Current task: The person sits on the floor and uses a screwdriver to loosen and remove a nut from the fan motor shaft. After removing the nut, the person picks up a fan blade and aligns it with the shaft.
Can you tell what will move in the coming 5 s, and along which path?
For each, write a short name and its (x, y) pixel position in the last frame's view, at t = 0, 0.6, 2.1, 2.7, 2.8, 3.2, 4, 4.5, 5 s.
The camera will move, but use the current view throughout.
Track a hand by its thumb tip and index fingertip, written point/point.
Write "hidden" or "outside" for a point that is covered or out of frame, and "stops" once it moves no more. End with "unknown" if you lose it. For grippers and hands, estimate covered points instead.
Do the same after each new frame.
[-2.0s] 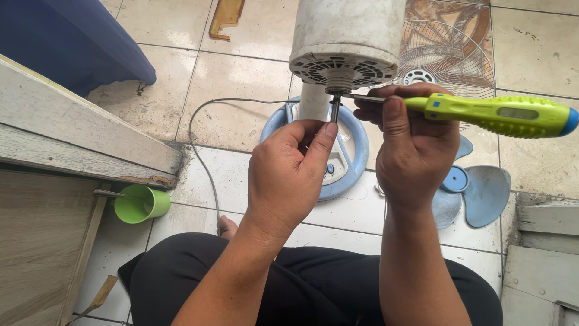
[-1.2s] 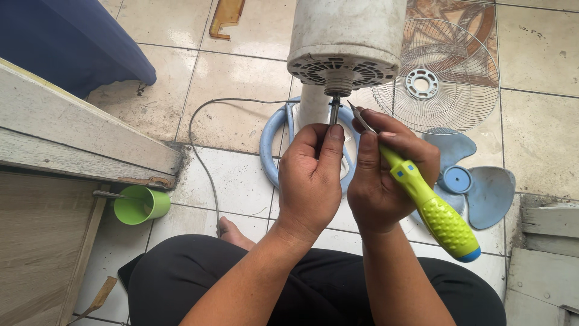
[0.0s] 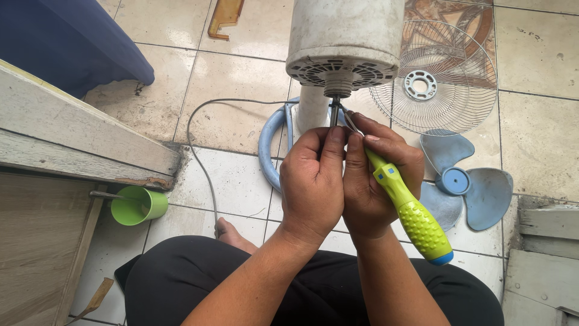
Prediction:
lime green screwdriver: (398, 190) (414, 181) (452, 145) (451, 138) (451, 144) (449, 144) (449, 139) (448, 135) (436, 151)
right hand: (353, 136)/(374, 139) (362, 132)/(383, 132) (449, 100)/(395, 112) (450, 100)/(398, 115) (452, 99)/(397, 117) (456, 93)/(400, 116) (457, 96)/(399, 119) (455, 92)/(399, 116) (438, 102)/(391, 135)

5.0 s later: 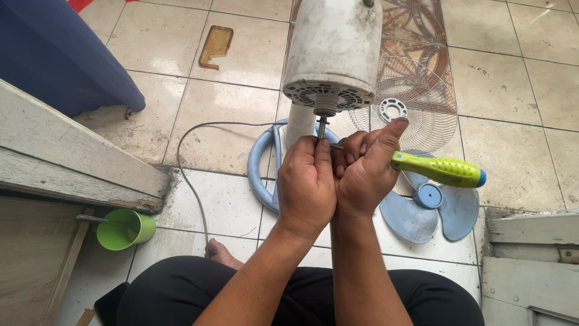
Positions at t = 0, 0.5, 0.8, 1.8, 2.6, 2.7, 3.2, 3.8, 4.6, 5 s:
lime green screwdriver: (412, 163) (420, 148) (415, 148) (415, 153) (416, 152) (414, 152) (412, 155) (413, 160) (395, 158) (384, 173)
left hand: (326, 142)/(326, 154) (326, 143)/(328, 155) (325, 144)/(327, 154) (326, 144)/(328, 155) (326, 144)/(328, 155) (326, 144)/(328, 155) (328, 144)/(330, 156) (328, 144)/(332, 155) (323, 135)/(323, 116) (331, 125)/(327, 117)
right hand: (410, 122)/(373, 150) (420, 109)/(378, 129) (414, 111)/(375, 130) (417, 113)/(376, 136) (415, 113)/(375, 137) (415, 112)/(376, 138) (409, 112)/(373, 130) (397, 115)/(364, 138) (351, 127)/(352, 120) (339, 146)/(338, 138)

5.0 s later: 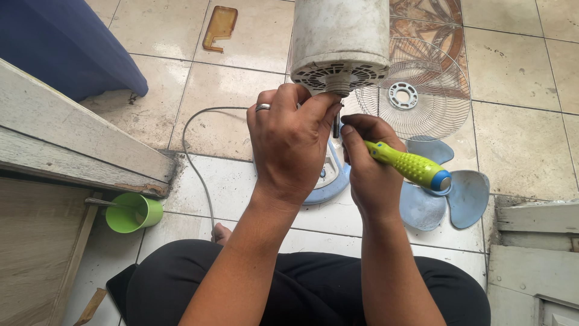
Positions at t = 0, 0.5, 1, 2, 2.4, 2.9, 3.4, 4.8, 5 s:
lime green screwdriver: (391, 157) (390, 173) (389, 161) (374, 165) (411, 179) (304, 173) (298, 172) (410, 140) (406, 147)
small dark ring nut: (338, 98) (326, 104) (321, 108) (319, 115) (289, 124) hidden hidden hidden hidden
left hand: (336, 107)/(332, 99) (321, 111)/(319, 108) (317, 114)/(314, 112) (313, 115)/(310, 113) (286, 120)/(281, 125) (210, 119)/(204, 107) (206, 105)/(187, 89) (282, 106)/(303, 117) (272, 103)/(309, 117)
right hand: (345, 130)/(344, 122) (345, 148)/(344, 140) (343, 128)/(342, 119) (338, 113)/(345, 107) (361, 140)/(372, 125) (265, 158)/(269, 143) (266, 164)/(268, 155) (406, 118)/(366, 113) (373, 127)/(362, 127)

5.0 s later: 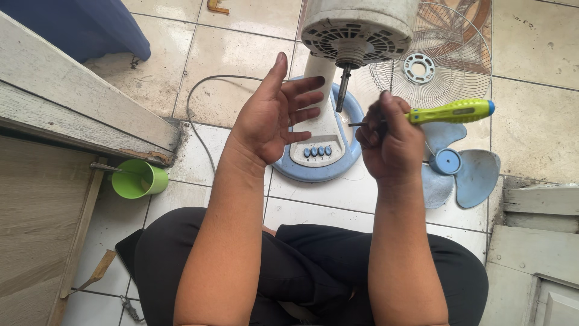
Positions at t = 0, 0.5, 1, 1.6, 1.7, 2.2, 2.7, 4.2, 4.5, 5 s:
lime green screwdriver: (425, 116) (429, 98) (414, 124) (415, 136) (414, 135) (420, 137) (425, 136) (428, 125) (409, 132) (411, 148)
left hand: (283, 62)/(322, 82) (338, 83)/(336, 74) (309, 69)/(308, 68) (344, 73)/(340, 75) (347, 74)/(342, 76) (325, 72)/(324, 75) (333, 73)/(334, 73) (312, 73)/(312, 69) (338, 81)/(339, 69) (320, 65)/(323, 65)
right hand: (391, 94)/(379, 94) (364, 80)/(361, 79) (360, 101)/(359, 93) (369, 113)/(366, 104) (370, 112)/(367, 104) (368, 112)/(365, 103) (372, 111)/(369, 103) (363, 89)/(363, 79) (358, 101)/(355, 91) (365, 122)/(358, 112)

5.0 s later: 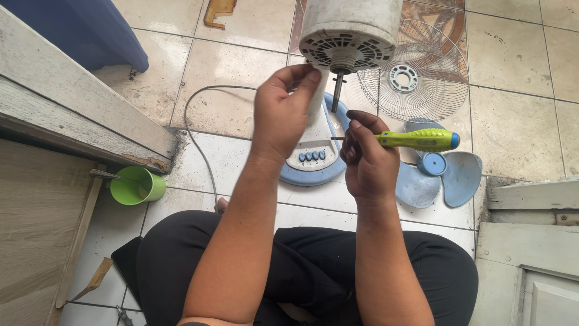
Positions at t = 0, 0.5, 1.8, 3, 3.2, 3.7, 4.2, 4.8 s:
lime green screwdriver: (398, 139) (393, 132) (325, 182) (252, 170) (257, 172) (261, 176) stops
blue three-blade fan propeller: (432, 164) (432, 164) (432, 164) (432, 164) (432, 164) (434, 158) (428, 161) (497, 156)
left hand: (316, 73)/(318, 74) (317, 167)/(305, 111) (290, 176)/(300, 168) (239, 152)/(240, 145) (272, 152)/(271, 136) (334, 157)/(326, 142) (341, 158)/(332, 142) (318, 139)/(314, 119)
right hand: (357, 124)/(350, 115) (393, 117)/(349, 110) (352, 167)/(347, 147) (301, 191)/(305, 177) (361, 153)/(366, 136) (418, 157)/(450, 143) (410, 169)/(439, 155) (455, 160)/(520, 146)

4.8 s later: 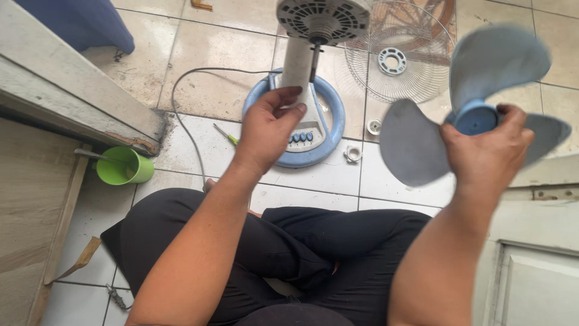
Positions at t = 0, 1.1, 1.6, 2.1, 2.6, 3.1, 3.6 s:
blue three-blade fan propeller: (476, 120) (346, 136) (366, 117) (359, 126) (349, 131) (337, 125) (325, 99)
left hand: (302, 105)/(299, 87) (291, 79)/(284, 69) (304, 56)/(292, 69) (323, 52)/(320, 61) (288, 76)/(281, 80) (278, 93)/(276, 77) (243, 75)/(236, 58)
right hand: (438, 128)/(499, 111) (317, 153)/(339, 132) (342, 127)/(360, 105) (337, 138)/(396, 118) (318, 146)/(342, 126) (311, 141)/(322, 128) (302, 116)/(317, 102)

